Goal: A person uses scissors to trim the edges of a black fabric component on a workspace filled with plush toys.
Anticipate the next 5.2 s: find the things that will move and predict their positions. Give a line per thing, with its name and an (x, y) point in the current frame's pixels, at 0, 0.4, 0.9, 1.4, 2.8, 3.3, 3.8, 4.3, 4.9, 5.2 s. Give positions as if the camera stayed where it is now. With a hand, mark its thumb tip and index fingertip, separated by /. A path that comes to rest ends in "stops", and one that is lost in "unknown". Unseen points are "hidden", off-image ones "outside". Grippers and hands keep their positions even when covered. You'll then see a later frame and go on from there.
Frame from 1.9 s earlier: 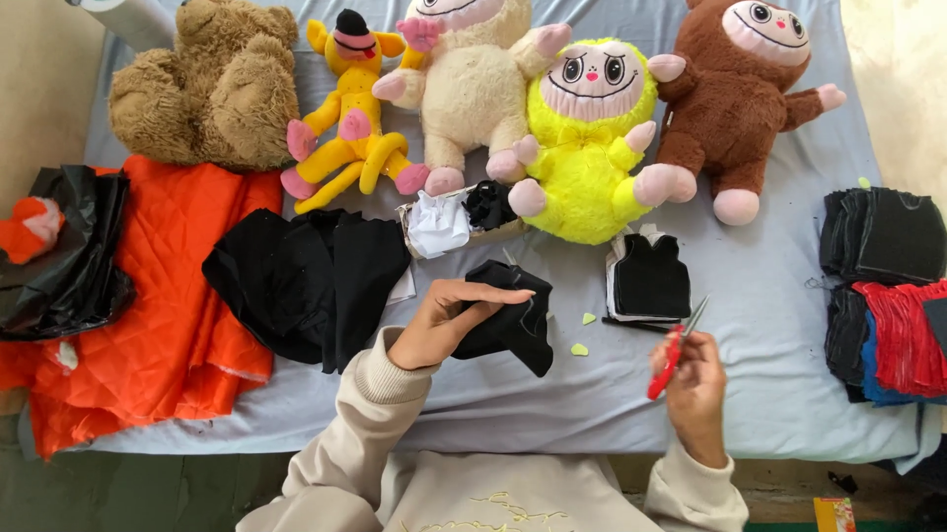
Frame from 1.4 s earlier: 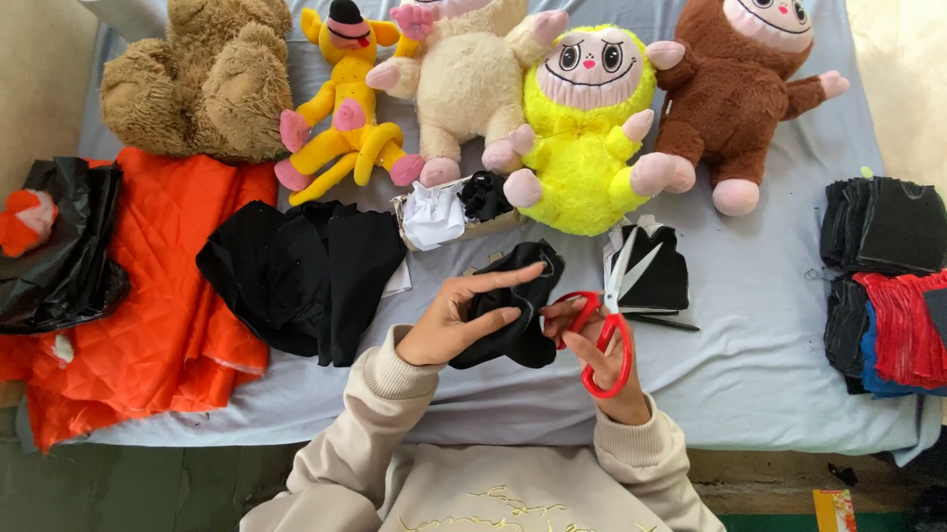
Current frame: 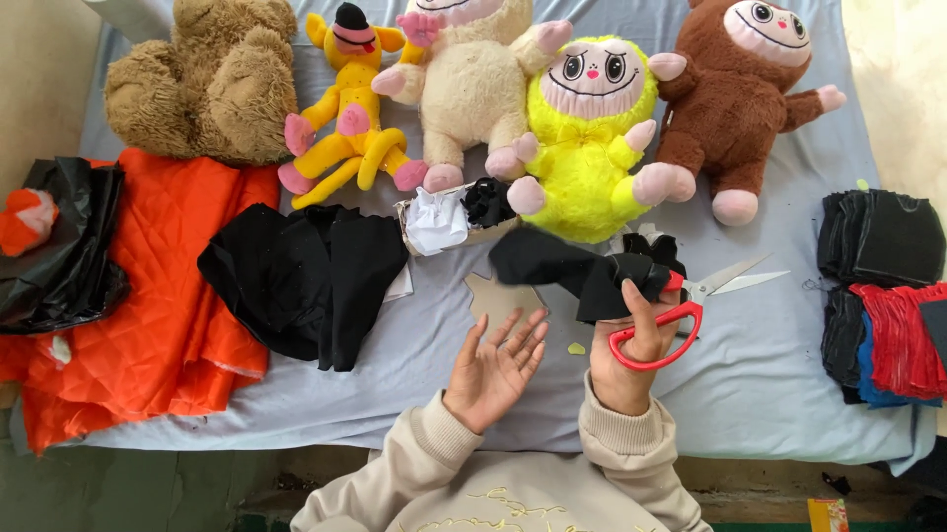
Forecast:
red-handled scissors: (690, 294) (665, 309) (687, 322) (683, 313) (578, 363) (585, 361) (593, 361) (597, 356) stops
black fabric piece with chalk outline: (592, 276) (577, 290) (592, 283) (577, 291) (538, 233) stops
left hand: (484, 317)/(519, 308) (539, 321)/(542, 304) (545, 326)/(545, 280) (554, 299)/(562, 263) (571, 271)/(542, 194) (574, 279)/(541, 202) (575, 282)/(542, 199) (572, 278)/(535, 191) (577, 282)/(541, 194) (575, 285)/(540, 193)
right hand: (593, 302)/(605, 283) (586, 311)/(596, 294) (609, 316)/(619, 305) (601, 306)/(647, 288) (588, 396)/(552, 377) (601, 397)/(560, 378) (605, 400)/(578, 381) (611, 394)/(571, 371) (616, 398)/(575, 370) (612, 391)/(586, 376)

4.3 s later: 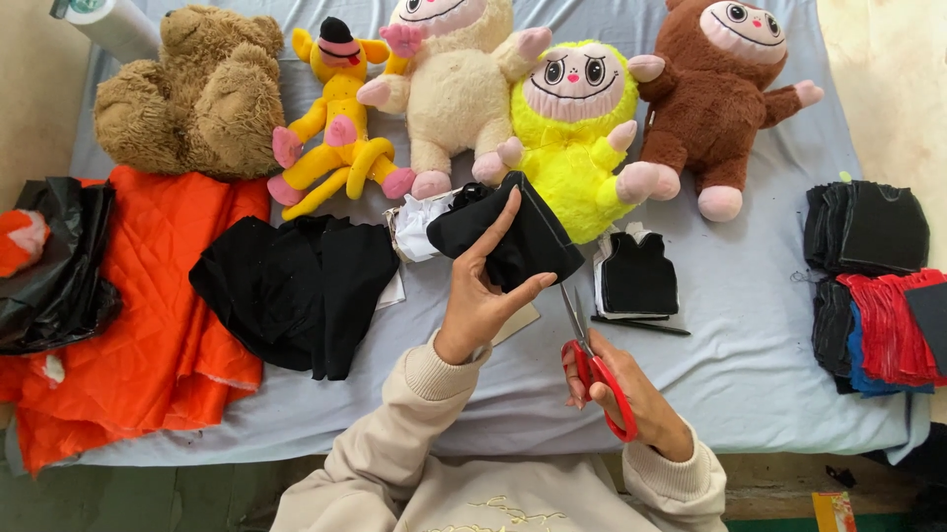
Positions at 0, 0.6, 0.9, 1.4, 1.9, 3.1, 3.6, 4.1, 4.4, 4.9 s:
red-handled scissors: (586, 353) (589, 351) (589, 350) (595, 345) (592, 343) (594, 337) stops
left hand: (555, 276)/(516, 192) (561, 279)/(522, 194) (558, 283)/(521, 194) (551, 292)/(531, 198) (554, 287)/(534, 203) (555, 286)/(533, 193) (558, 282)/(533, 190) (559, 282)/(528, 189) stops
right hand: (599, 389)/(562, 370) (603, 392)/(566, 368) (600, 387)/(577, 374) (594, 386)/(573, 364) (587, 380)/(573, 365) (593, 374)/(576, 360) (594, 375)/(575, 358) (593, 380)/(576, 357) (593, 381)/(576, 357) (587, 365)/(581, 360)

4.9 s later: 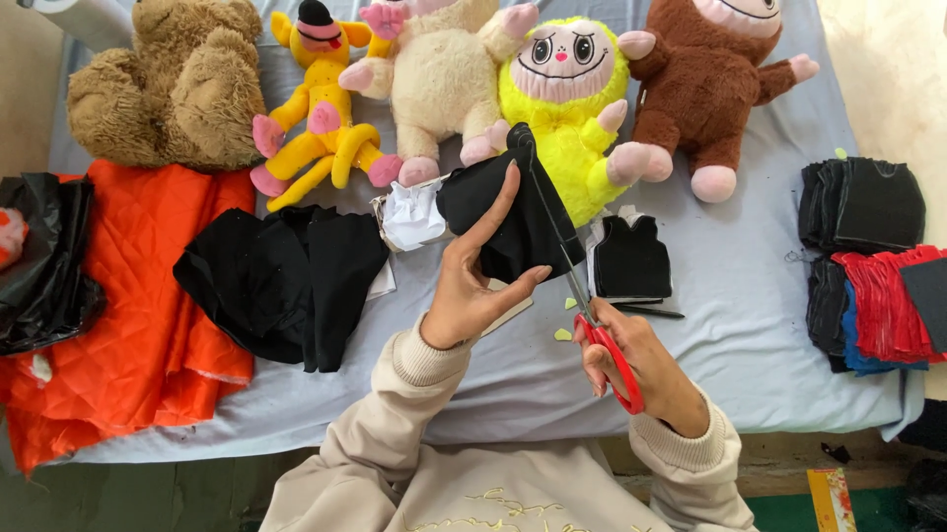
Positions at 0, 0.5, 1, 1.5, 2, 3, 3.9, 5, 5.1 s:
red-handled scissors: (589, 322) (591, 318) (595, 319) (591, 314) (587, 310) stops
black fabric piece with chalk outline: (515, 210) (519, 207) (523, 215) (524, 221) (522, 220) (526, 228) (527, 233) stops
left hand: (548, 268)/(510, 169) (552, 266)/(516, 168) (554, 271)/(525, 175) (553, 277)/(527, 181) (547, 281)/(520, 186) (560, 288)/(535, 186) (559, 297)/(536, 194) stops
right hand: (580, 352)/(574, 346) (581, 338)/(577, 350) (585, 347)/(575, 341) (579, 339)/(570, 336) (570, 327)/(566, 338) (581, 324)/(565, 327) (577, 314)/(573, 338) (579, 317)/(577, 352) (578, 317)/(578, 355)

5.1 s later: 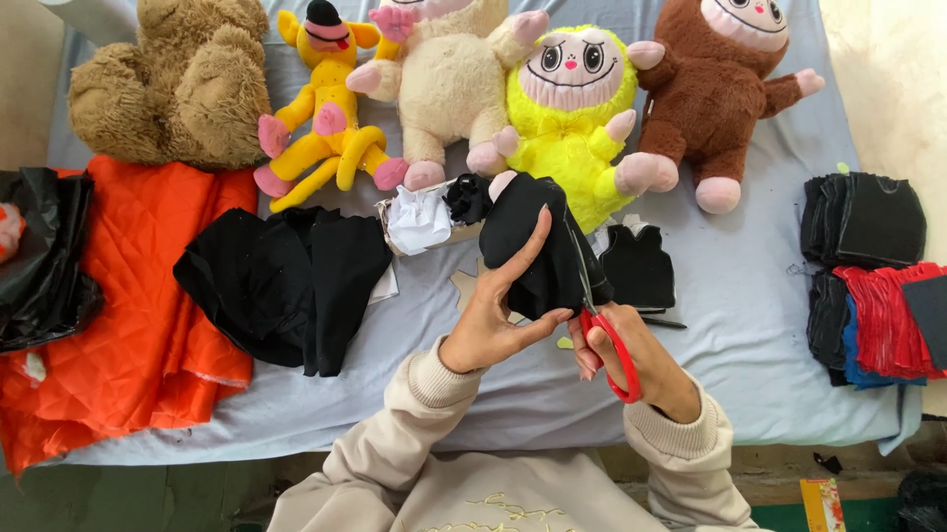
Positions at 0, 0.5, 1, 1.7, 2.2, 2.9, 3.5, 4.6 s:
red-handled scissors: (593, 313) (591, 310) (589, 310) (583, 305) (571, 311) (614, 284) (668, 275) (655, 264)
black fabric piece with chalk outline: (539, 248) (537, 247) (535, 246) (530, 269) (499, 259) (514, 269) (545, 316) (544, 293)
left hand: (568, 311)/(547, 207) (566, 306)/(542, 203) (567, 308)/(543, 206) (563, 330)/(542, 230) (514, 271)/(501, 214) (497, 265)/(498, 223) (471, 296)/(499, 222) (517, 282)/(532, 255)
right hand: (586, 329)/(583, 366) (580, 323)/(584, 359) (576, 315)/(576, 345) (575, 320)/(563, 334) (568, 332)/(554, 336) (559, 312)/(580, 300) (617, 326)/(623, 296) (608, 302)/(613, 283)

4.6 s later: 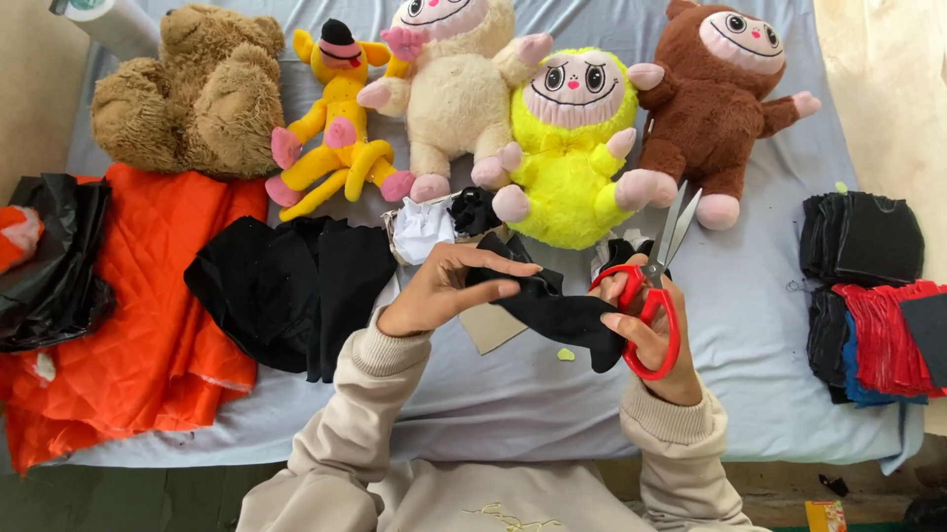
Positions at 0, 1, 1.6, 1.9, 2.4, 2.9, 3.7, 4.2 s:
red-handled scissors: (654, 276) (625, 315) (600, 268) (632, 262) (655, 302) (625, 326) (634, 332) (614, 343)
black fabric piece with chalk outline: (545, 303) (539, 270) (541, 268) (531, 261) (528, 254) (529, 280) (540, 246) (538, 273)
left hand: (518, 291)/(533, 265) (548, 284)/(558, 221) (552, 298)/(572, 243) (540, 290)/(544, 221) (535, 286)/(542, 216) (547, 292)/(554, 216) (531, 285)/(547, 206) (540, 295)/(553, 207)
right hand: (608, 312)/(613, 294) (629, 353)/(601, 330) (561, 270)/(572, 263) (589, 273)/(595, 268) (651, 336)/(628, 302) (617, 373)/(622, 338) (627, 369)/(634, 351) (608, 377)/(609, 360)

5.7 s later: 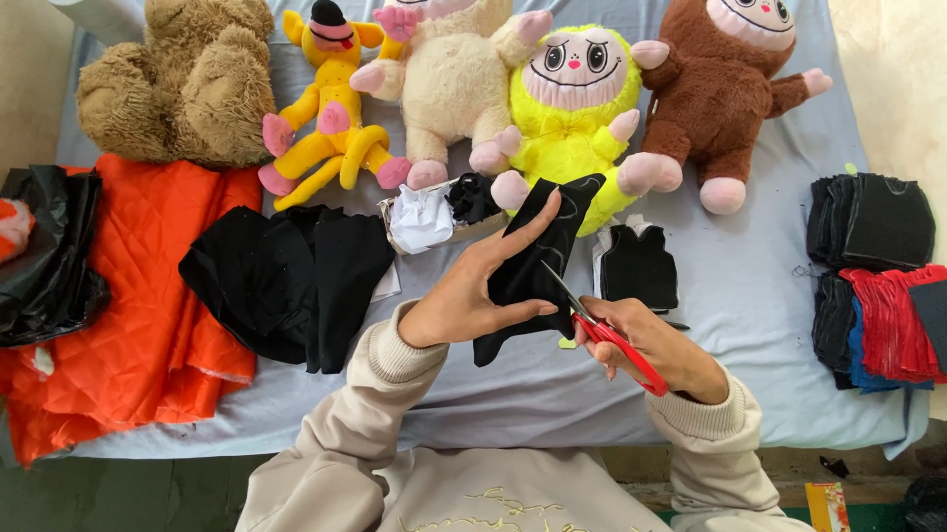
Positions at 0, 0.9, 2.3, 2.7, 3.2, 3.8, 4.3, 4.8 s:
black fabric piece with chalk outline: (533, 266) (519, 239) (527, 266) (529, 273) (537, 288) (539, 279) (538, 285) (537, 290)
left hand: (556, 308)/(560, 199) (526, 270)/(539, 200) (531, 296)/(559, 216) (528, 299)/(557, 223) (546, 310)/(577, 232) (547, 305)/(572, 221) (554, 313)/(581, 227) (555, 320)/(582, 231)
right hand: (583, 351)/(574, 341) (585, 342)/(580, 343) (596, 356)/(601, 352) (593, 352)/(609, 347) (589, 354)/(593, 346) (588, 342)/(594, 340) (577, 339)/(581, 340) (573, 342)/(577, 342)

